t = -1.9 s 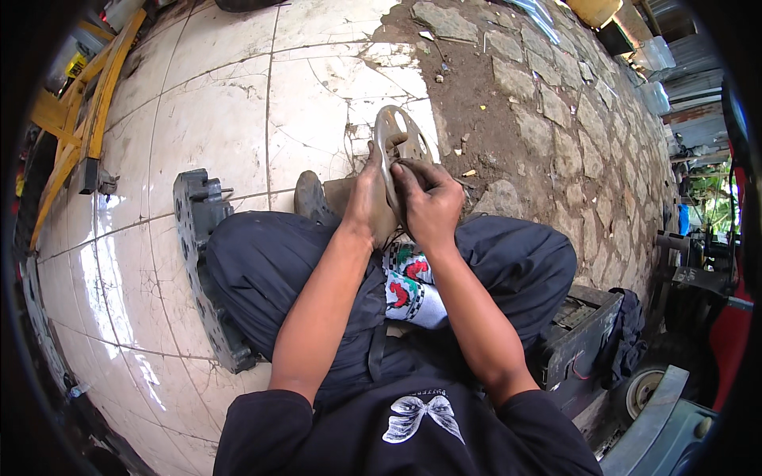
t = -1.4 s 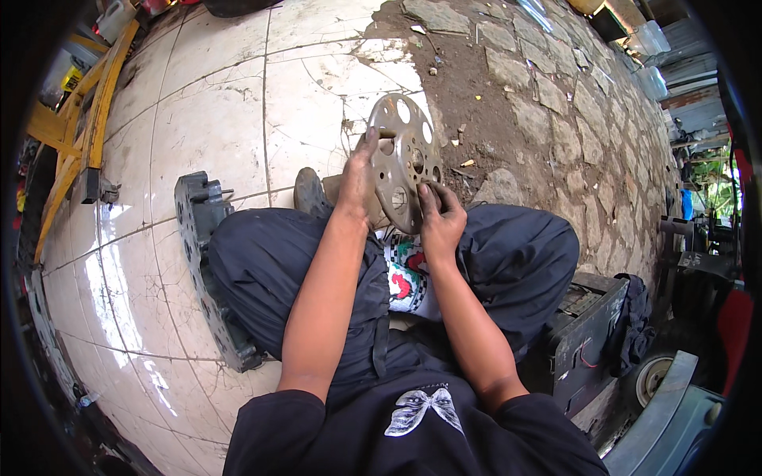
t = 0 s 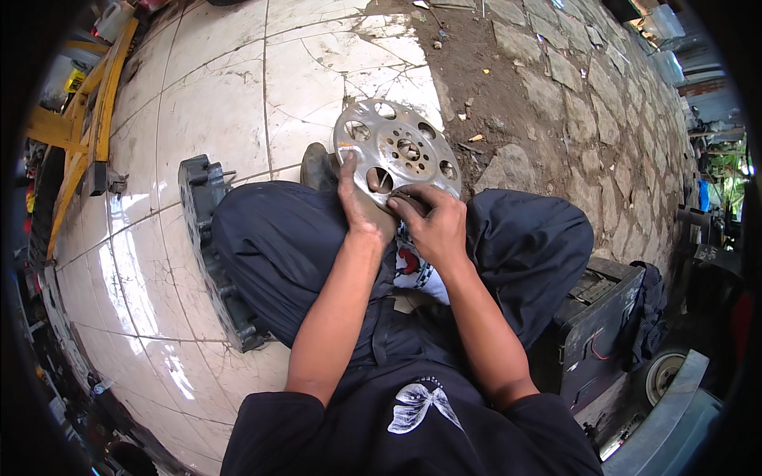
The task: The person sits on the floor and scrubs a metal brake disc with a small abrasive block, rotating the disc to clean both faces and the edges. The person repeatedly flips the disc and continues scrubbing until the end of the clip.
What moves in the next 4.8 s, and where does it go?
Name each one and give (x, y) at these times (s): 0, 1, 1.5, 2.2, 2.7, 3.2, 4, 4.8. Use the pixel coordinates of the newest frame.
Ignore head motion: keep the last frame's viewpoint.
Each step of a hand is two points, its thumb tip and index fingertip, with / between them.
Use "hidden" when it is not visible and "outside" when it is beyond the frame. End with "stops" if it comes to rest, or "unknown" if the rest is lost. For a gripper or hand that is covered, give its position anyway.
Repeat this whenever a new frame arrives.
round metal disc with holes: (400, 152) (406, 159) (407, 158) (406, 156) (404, 157) (403, 158) (393, 145) (391, 120)
small dark brown abrasive block: (394, 198) (401, 211) (399, 202) (410, 183) (401, 192) (396, 196) (419, 160) (452, 136)
left hand: (349, 155)/(367, 178) (368, 168)/(371, 193) (370, 171)/(371, 196) (372, 166)/(371, 188) (369, 167)/(368, 189) (370, 169)/(369, 191) (358, 148)/(359, 162) (313, 69)/(305, 89)
right hand: (395, 200)/(404, 191) (405, 210)/(407, 202) (405, 206)/(405, 197) (404, 198)/(406, 189) (405, 193)/(408, 183) (402, 200)/(404, 190) (417, 165)/(423, 159) (454, 131)/(448, 127)

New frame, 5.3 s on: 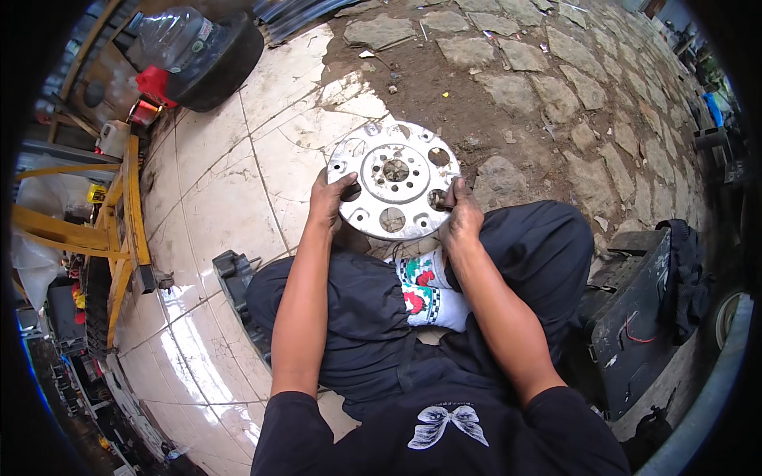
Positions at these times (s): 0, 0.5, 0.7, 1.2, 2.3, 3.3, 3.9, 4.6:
round metal disc with holes: (393, 177) (389, 178) (387, 180) (387, 183) (390, 185) (392, 194) stops
small dark brown abrasive block: hidden hidden hidden hidden (434, 194) (388, 144) (394, 141) (394, 153)
left hand: (354, 174)/(345, 164) (346, 178)/(352, 165) (341, 180)/(348, 166) (336, 183)/(333, 179) (402, 211)/(401, 180) (413, 203)/(395, 171) stops
right hand: (461, 177)/(452, 178) (446, 182)/(436, 186) (435, 187)/(424, 195) (419, 193)/(416, 196) (437, 185)/(436, 186) (391, 145)/(392, 140) stops

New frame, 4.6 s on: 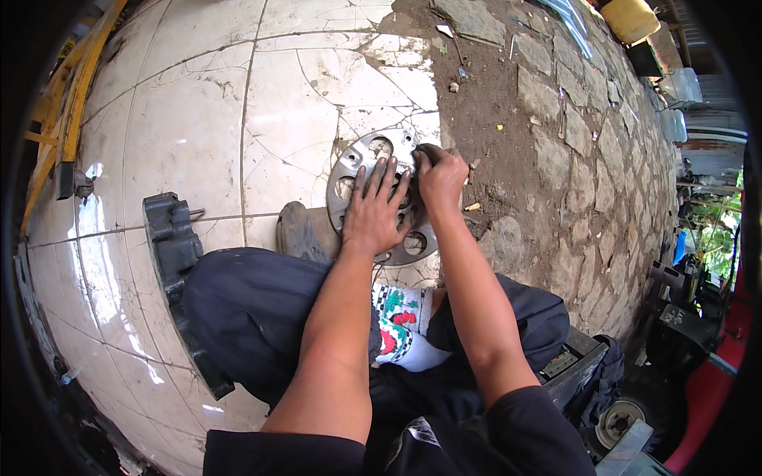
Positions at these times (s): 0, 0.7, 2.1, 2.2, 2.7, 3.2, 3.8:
round metal disc with holes: (391, 196) hidden (396, 196) (398, 196) (393, 197) (396, 189) (419, 209)
small dark brown abrasive block: (418, 155) (425, 141) (440, 135) (448, 136) (434, 146) (446, 201) (424, 223)
right hand: (425, 148)/(427, 144) (425, 144)/(428, 137) (434, 135)/(441, 133) (438, 137)/(444, 131) (429, 141)/(423, 141) (463, 192)/(442, 185) (429, 226)/(423, 205)

